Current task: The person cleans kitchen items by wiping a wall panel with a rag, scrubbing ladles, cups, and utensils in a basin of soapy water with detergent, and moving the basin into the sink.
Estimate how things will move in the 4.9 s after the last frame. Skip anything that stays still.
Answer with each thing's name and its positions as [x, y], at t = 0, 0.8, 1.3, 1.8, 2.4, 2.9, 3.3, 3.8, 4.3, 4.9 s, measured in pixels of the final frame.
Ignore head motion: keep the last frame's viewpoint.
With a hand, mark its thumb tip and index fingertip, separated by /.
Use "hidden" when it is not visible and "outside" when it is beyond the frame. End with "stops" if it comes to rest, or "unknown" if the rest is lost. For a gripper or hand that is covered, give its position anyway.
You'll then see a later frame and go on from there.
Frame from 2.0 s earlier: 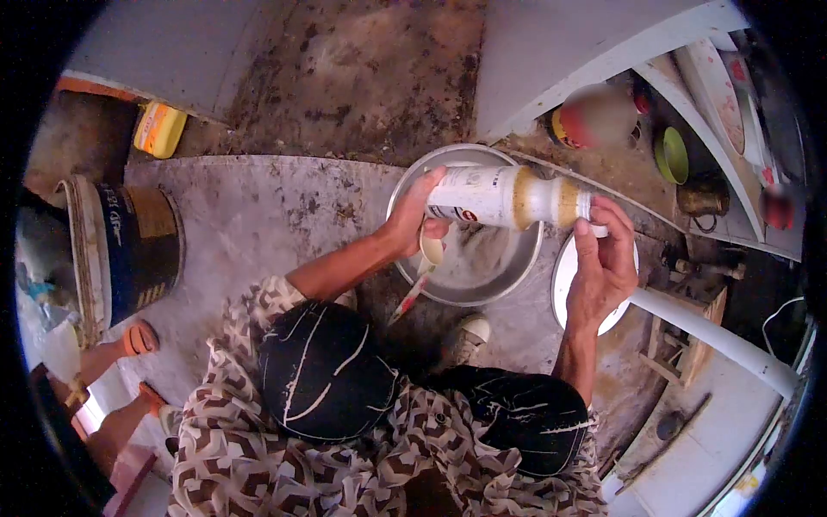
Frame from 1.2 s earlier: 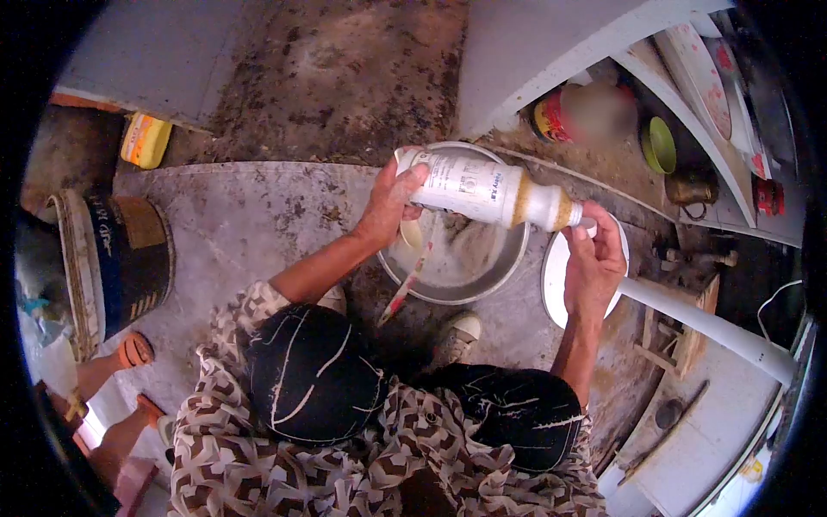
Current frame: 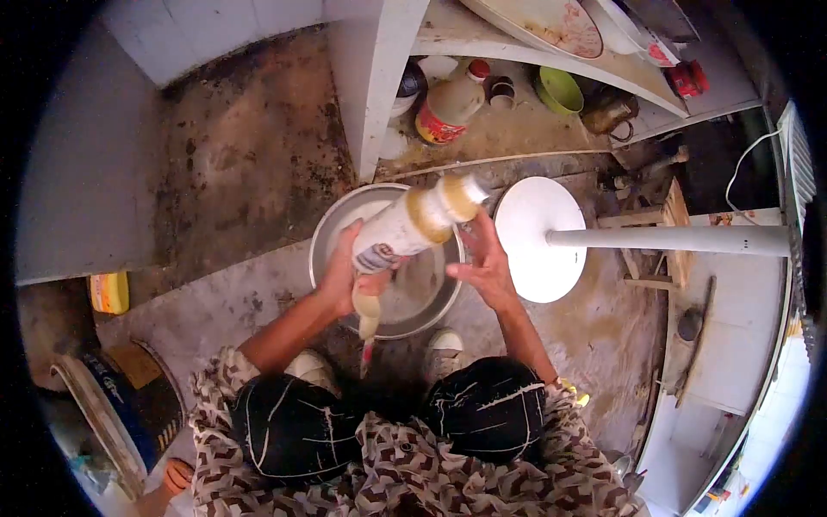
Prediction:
white bottle with gold bands: [413, 222] [604, 390] outside outside outside outside outside outside outside outside
cream plastic spoons: [367, 309] [313, 283] [342, 267] [335, 253] [370, 240] hidden hidden hidden hidden hidden
left hand: [362, 221]/[395, 256] [347, 245]/[352, 251] [339, 212]/[353, 230] [332, 199]/[341, 208] [364, 259]/[361, 234] [363, 249]/[363, 231] [369, 288]/[368, 278] [369, 294]/[374, 289] [367, 306]/[369, 303] [367, 292]/[368, 290]
right hand: [450, 262]/[472, 215] [608, 387]/[605, 384] [572, 512]/outside [558, 516]/outside outside outside outside outside outside outside/[555, 507]

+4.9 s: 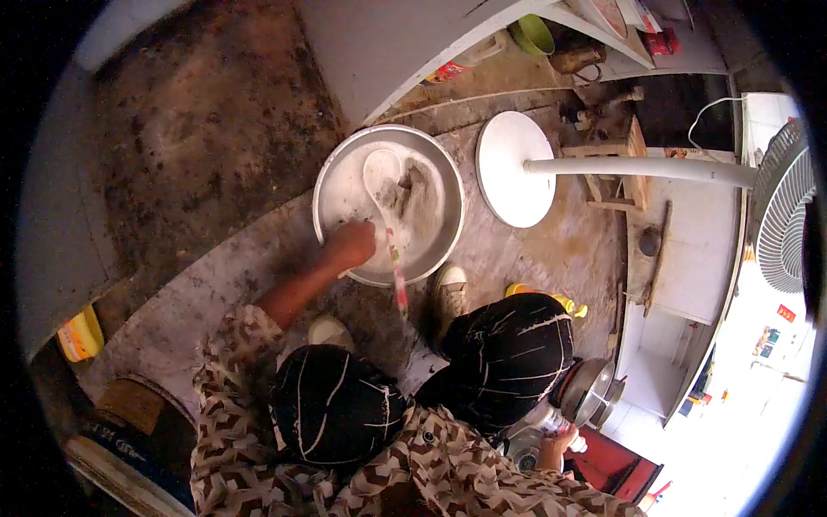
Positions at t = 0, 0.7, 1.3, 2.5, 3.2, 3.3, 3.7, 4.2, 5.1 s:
white ladle with floral handle: [390, 234] [390, 234] [390, 234] [390, 234] [390, 234] [390, 234] [390, 234] [361, 203] [365, 199]
red-capped sauce jug: [459, 61] [459, 61] [459, 61] [459, 61] [459, 61] [459, 61] [459, 61] [459, 61] [501, 88]
gray rag: [416, 193] [416, 193] [416, 193] [416, 193] [416, 193] [416, 193] [405, 209] [409, 214] [409, 214]
left hand: [366, 241]/[363, 238] [360, 232]/[358, 231] [362, 220]/[365, 211] [369, 206]/[363, 203] [355, 216]/[347, 210] [355, 214]/[346, 209] [359, 208]/[347, 194] [359, 203]/[352, 189] [375, 199]/[378, 206]
right hand: [578, 422]/[568, 415] [582, 419]/[574, 414] [581, 403]/[574, 400] [583, 393]/[578, 391] [435, 230]/[437, 177] [403, 220]/[417, 162] [383, 214]/[405, 172] [482, 89]/[484, 81] [556, 86]/[553, 82]

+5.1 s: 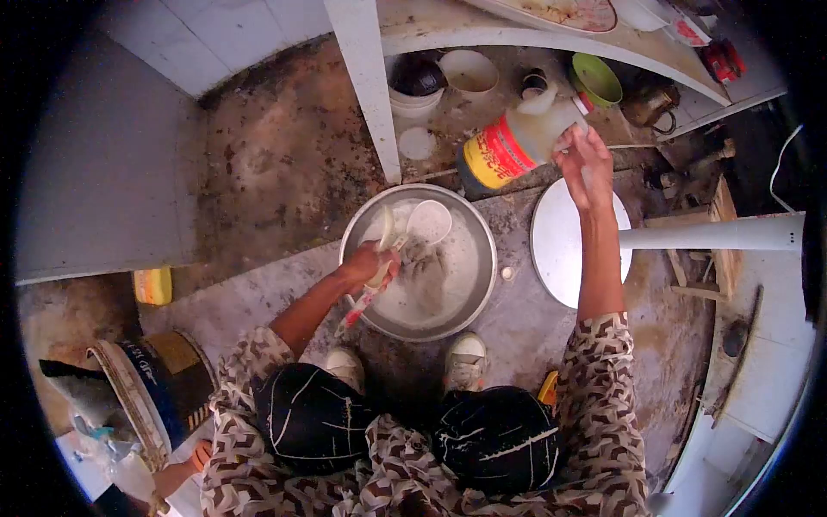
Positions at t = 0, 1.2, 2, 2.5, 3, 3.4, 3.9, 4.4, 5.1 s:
cream plastic spoons: [385, 234] [387, 262] [384, 240] [382, 227] stops
white ladle with floral handle: [395, 252] [377, 287] [394, 271] stops
red-capped sauce jug: [519, 142] [280, 216] [302, 204] stops
right hand: [579, 131]/[575, 127] [271, 201]/[277, 194] [331, 219]/[322, 196] [437, 58]/[447, 39] [441, 40]/[447, 20] [437, 43]/[443, 24] [412, 47]/[417, 28] [407, 51]/[413, 31] [467, 31]/[466, 16]

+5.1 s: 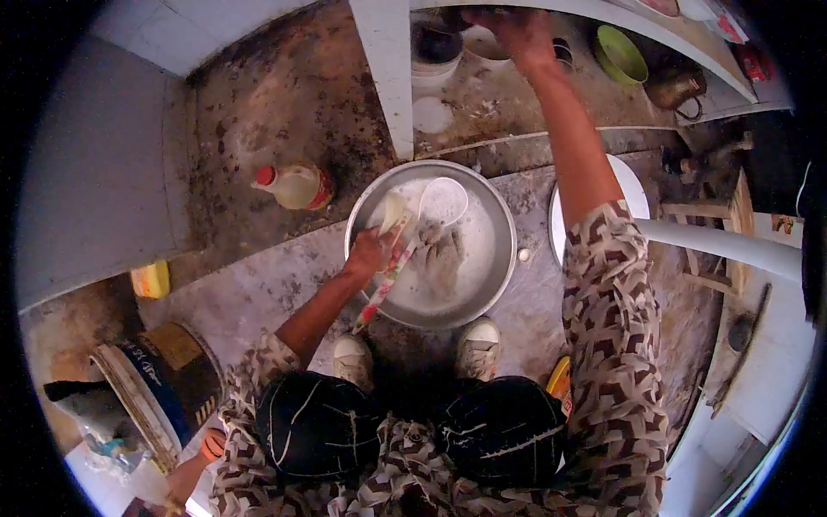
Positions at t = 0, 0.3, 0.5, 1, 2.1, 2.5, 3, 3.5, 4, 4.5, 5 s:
white ladle with floral handle: [407, 251] [407, 249] [407, 251] [407, 248] [399, 260] [380, 270] [381, 269] [387, 259] [389, 266] [381, 261] [381, 261]
small white cap: [525, 255] [525, 255] [525, 255] [525, 255] [525, 255] [525, 255] [525, 255] [525, 255] [525, 255] [525, 261] [520, 238]
gray rag: [441, 260] [441, 260] [441, 260] [441, 260] [441, 260] [441, 260] [441, 260] [441, 260] [441, 260] [410, 259] [409, 252]
dark brown cup: hidden hidden hidden [425, 31] [461, 282] [434, 285] [453, 288] stops
dark brown cup: hidden hidden hidden hidden [453, 260] [423, 268] [432, 248] [459, 279] stops
dark brown cup: hidden hidden hidden hidden [478, 222] [468, 222] [455, 221] [443, 221] [433, 246] [452, 242] [452, 242]
left hand: [397, 232]/[399, 242] [396, 239]/[404, 232] [399, 232]/[399, 245] [400, 234]/[399, 248] [395, 244]/[384, 227] [401, 243]/[390, 235] [402, 253]/[387, 238] [397, 247]/[380, 229] [395, 254]/[390, 230] [431, 295]/[435, 274] [424, 280]/[424, 267]
right hand: outside outside outside [453, 11]/[434, 0] [460, 263]/[484, 214] [428, 240]/[436, 229] [454, 228]/[466, 208] [439, 234]/[452, 201] [434, 232]/[434, 223] [531, 265]/[531, 246] [516, 246]/[517, 234]

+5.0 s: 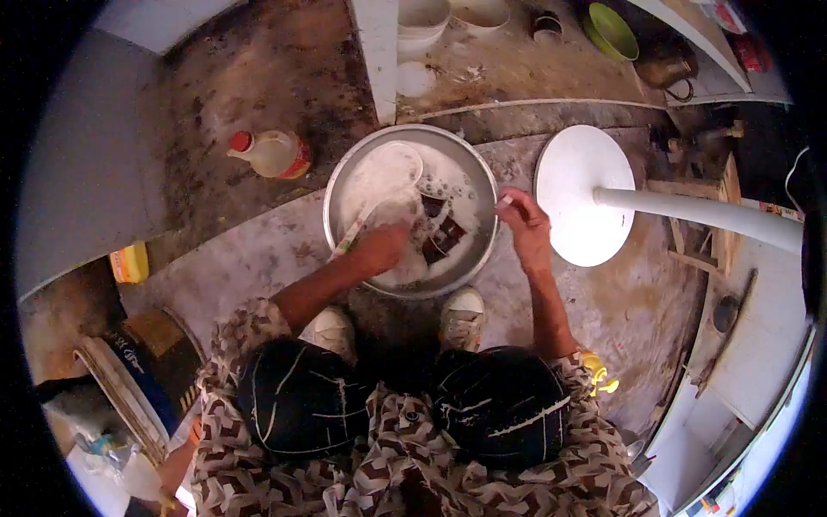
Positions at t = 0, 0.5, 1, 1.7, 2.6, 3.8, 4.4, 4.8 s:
gray rag: [390, 217] [402, 261] [402, 261] [402, 261] [402, 261] hidden hidden hidden
dark brown cup: [448, 234] hidden hidden [436, 211] [422, 216] [420, 224] stops
dark brown cup: [432, 206] [409, 220] [410, 216] [407, 212] [406, 213] [400, 216] [384, 232] [384, 232]
dark brown cup: [545, 23] [545, 23] [545, 23] [545, 23] [545, 23] [540, 135] [420, 189] [410, 191]
dark cup with pale interior: [545, 35] [545, 35] [545, 35] [545, 35] [545, 35] [514, 134] [406, 186] [395, 194]
left hand: [406, 247]/[406, 234] [402, 195]/[408, 204] [414, 198]/[414, 207] [411, 225]/[410, 208] [402, 226]/[408, 209] [411, 237]/[411, 217] [408, 228]/[389, 186] [398, 205]/[389, 199]
right hand: [501, 209]/[502, 197] [415, 221]/[416, 193] [414, 223]/[428, 197] [434, 222]/[445, 188] [428, 232]/[431, 207] [538, 129]/[523, 115] [432, 203]/[445, 168] [407, 209]/[426, 183]

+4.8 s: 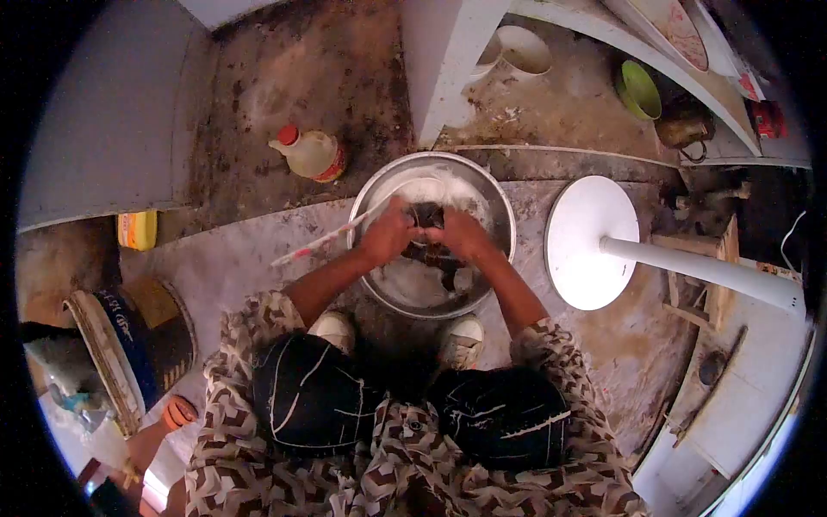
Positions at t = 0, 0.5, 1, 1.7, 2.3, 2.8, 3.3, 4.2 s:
yellow detergent pump jug: [590, 393] [590, 393] [590, 393] [590, 393] [590, 393] [590, 393] [590, 393] [564, 397]
dark brown cup: [434, 216] [430, 227] [437, 226] [453, 224] [440, 216] [457, 214] stops
dark cup with pale interior: [420, 216] [417, 211] [415, 231] [420, 220] [418, 219] [411, 214] [434, 231] [430, 226]
left hand: [422, 228]/[412, 220] [409, 222]/[409, 201] [414, 218]/[405, 212] [427, 230]/[426, 209] [416, 234]/[421, 204] [405, 213]/[400, 209] [413, 217]/[408, 221] [411, 232]/[412, 225]
right hand: [429, 233]/[449, 210] [439, 227]/[438, 198] [457, 211]/[466, 198] [472, 201]/[462, 194] [440, 218]/[445, 195] [483, 240]/[482, 213] [612, 375]/[625, 359] [567, 423]/[575, 419]

